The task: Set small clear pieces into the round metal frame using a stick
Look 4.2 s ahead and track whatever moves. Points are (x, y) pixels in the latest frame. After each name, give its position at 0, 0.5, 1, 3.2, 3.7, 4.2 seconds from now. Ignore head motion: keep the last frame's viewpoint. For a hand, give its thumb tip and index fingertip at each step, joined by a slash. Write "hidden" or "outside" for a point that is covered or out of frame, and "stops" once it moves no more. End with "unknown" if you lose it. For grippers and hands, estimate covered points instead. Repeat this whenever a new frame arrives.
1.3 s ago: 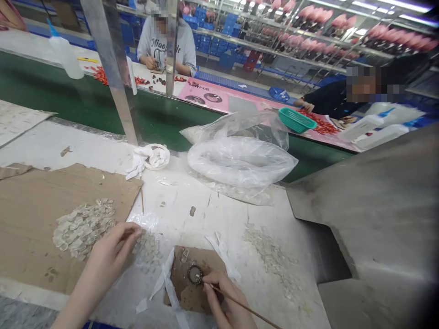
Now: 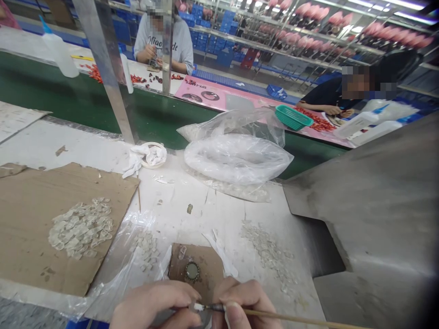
small clear plastic piece: hidden hidden (191, 285) hidden hidden (182, 282)

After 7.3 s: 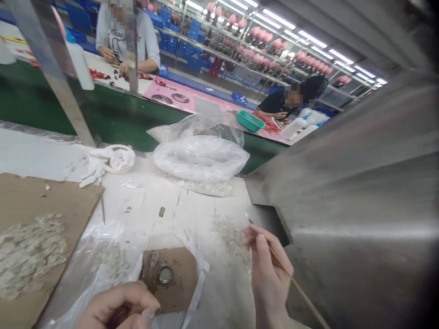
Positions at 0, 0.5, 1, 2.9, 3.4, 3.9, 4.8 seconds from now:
thin wooden brush stick with white tip and purple end: (285, 270) (227, 234) (251, 245) hidden hidden (250, 267) (214, 269)
small clear plastic piece: hidden hidden (166, 273) hidden hidden (148, 301) hidden
right hand: (260, 234)/(248, 230) (217, 213)/(218, 211) (223, 221)/(232, 230) unknown

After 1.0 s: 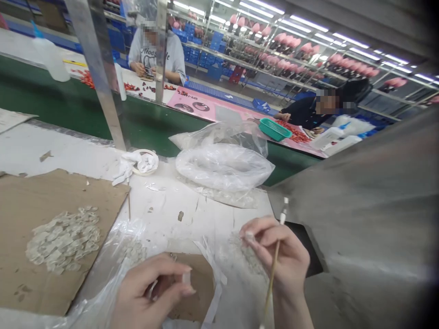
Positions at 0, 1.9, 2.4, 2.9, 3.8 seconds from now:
thin wooden brush stick with white tip and purple end: (274, 263) hidden hidden (275, 286) (233, 282)
small clear plastic piece: (187, 278) hidden hidden (170, 302) hidden

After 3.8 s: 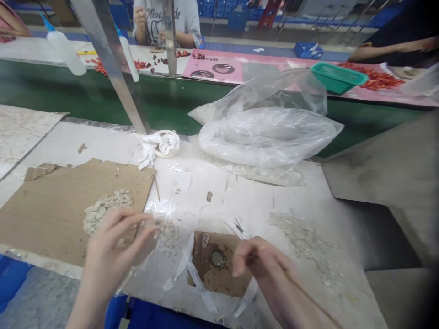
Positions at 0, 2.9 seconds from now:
thin wooden brush stick with white tip and purple end: (288, 277) (317, 284)
left hand: (152, 227)/(152, 223) (222, 287)/(216, 283)
right hand: (256, 245)/(236, 257) (275, 276)/(259, 282)

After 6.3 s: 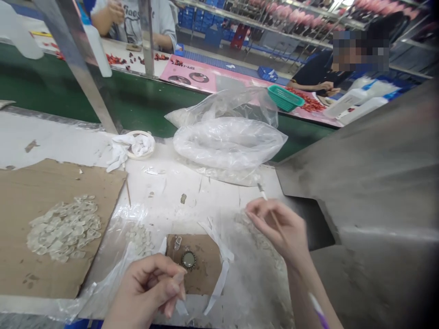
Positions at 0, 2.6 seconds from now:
thin wooden brush stick with white tip and purple end: (287, 245) (225, 275)
small clear plastic piece: (180, 279) (188, 293)
right hand: (246, 212)/(260, 222) (207, 293)/(214, 291)

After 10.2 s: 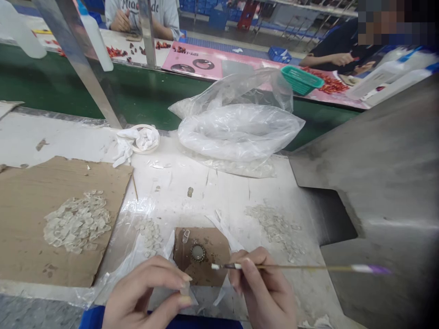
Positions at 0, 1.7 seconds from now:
thin wooden brush stick with white tip and purple end: (298, 267) (266, 250)
right hand: (240, 255)/(238, 279) (259, 214)/(260, 221)

